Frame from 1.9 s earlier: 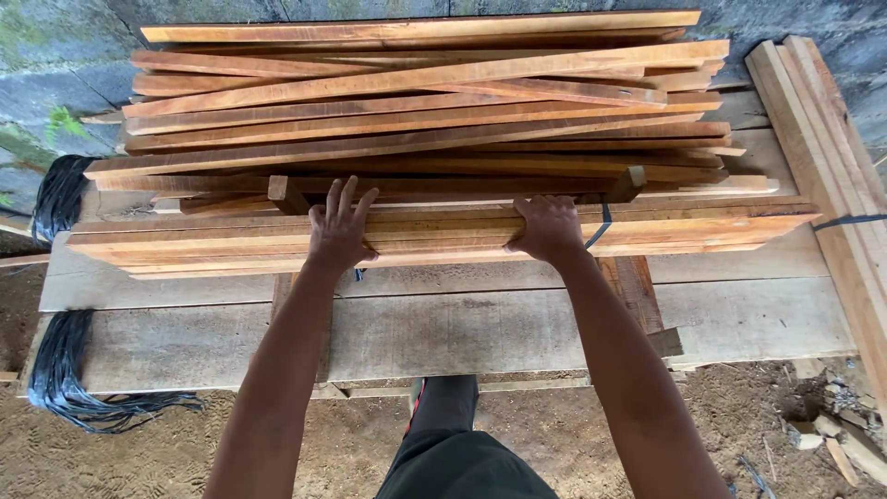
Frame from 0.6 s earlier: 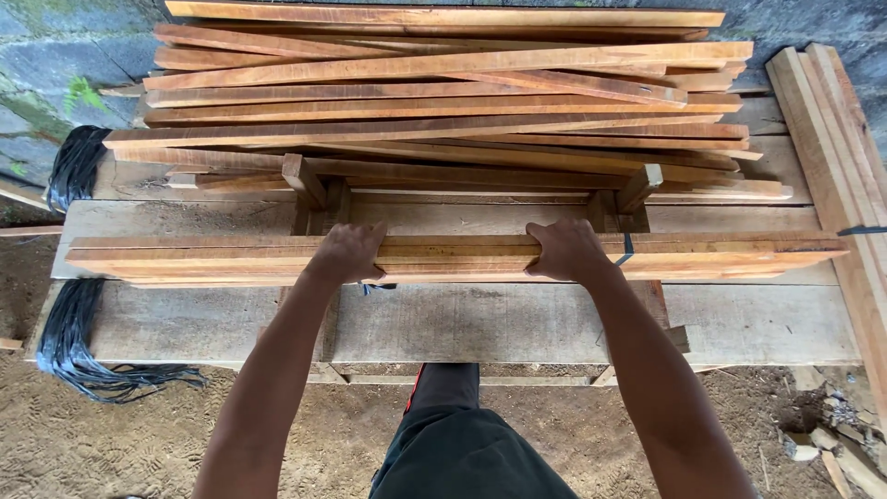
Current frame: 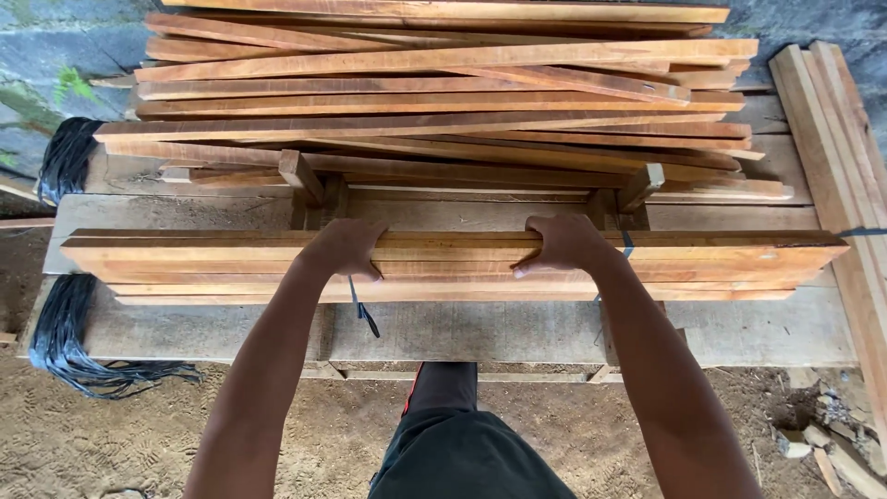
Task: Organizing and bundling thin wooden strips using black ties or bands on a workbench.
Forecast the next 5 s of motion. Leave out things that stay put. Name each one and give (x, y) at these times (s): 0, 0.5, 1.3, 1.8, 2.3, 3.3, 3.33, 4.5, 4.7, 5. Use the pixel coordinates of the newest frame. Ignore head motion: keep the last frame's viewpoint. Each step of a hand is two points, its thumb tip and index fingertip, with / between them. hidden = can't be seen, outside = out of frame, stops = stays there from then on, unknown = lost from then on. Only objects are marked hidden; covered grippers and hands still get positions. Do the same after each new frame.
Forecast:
tied bundle of wooden strips: (452, 265) (451, 259) (461, 247) (466, 248) (463, 246) (456, 249) (456, 248) (459, 204) stops
left hand: (377, 280)/(381, 230) (381, 277)/(395, 218) (432, 239)/(424, 210) (413, 245)/(409, 218) (416, 263)/(400, 227) (381, 283)/(415, 239) (381, 283)/(415, 238) (417, 221)/(429, 168) (462, 227)/(474, 172) (394, 209)/(426, 173)
right hand: (517, 274)/(531, 242) (512, 266)/(532, 240) (481, 231)/(500, 205) (537, 243)/(556, 215) (543, 272)/(566, 232) (575, 287)/(560, 237) (576, 285)/(560, 237) (517, 227)/(526, 171) (484, 224)/(482, 172) (545, 216)/(538, 168)

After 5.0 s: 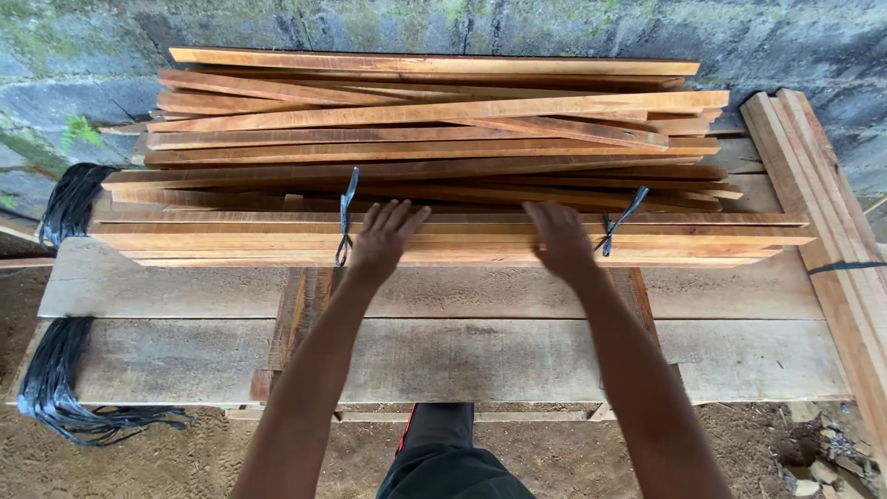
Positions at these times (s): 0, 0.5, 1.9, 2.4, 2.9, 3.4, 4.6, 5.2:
tied bundle of wooden strips: (455, 238) (464, 238) (464, 240) (459, 252) (461, 287) (456, 290) (454, 282) (452, 283)
left hand: (393, 244)/(423, 210) (401, 255)/(396, 219) (402, 254)/(401, 213) (390, 269)/(395, 231) (390, 298)/(392, 265) (399, 299)/(398, 252) (419, 268)/(403, 240) (419, 270)/(404, 242)
right hand: (538, 249)/(529, 204) (553, 257)/(564, 221) (554, 252)/(549, 207) (560, 271)/(565, 252) (568, 305)/(570, 292) (561, 302)/(565, 261) (529, 266)/(546, 240) (532, 266)/(547, 239)

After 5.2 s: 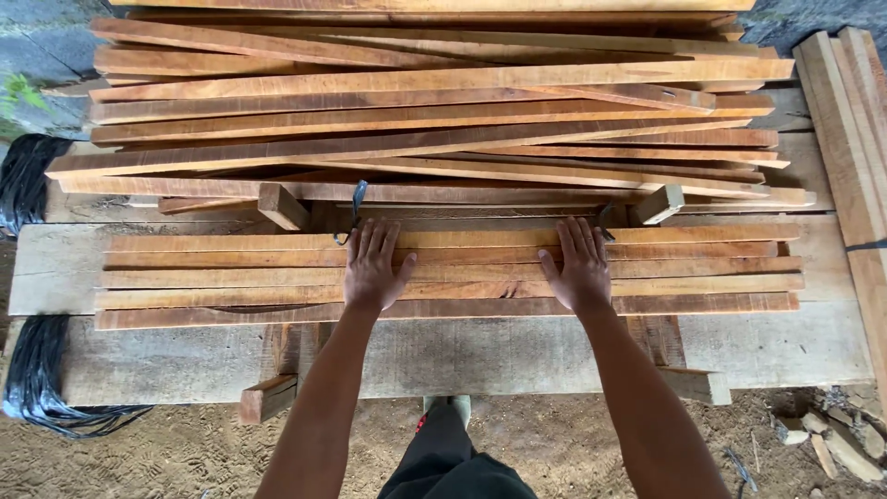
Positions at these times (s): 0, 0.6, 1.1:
left hand: (414, 258)/(396, 226) (410, 262)/(415, 241) (419, 302)/(418, 288)
right hand: (541, 253)/(559, 222) (543, 255)/(560, 227) (525, 233)/(550, 223)

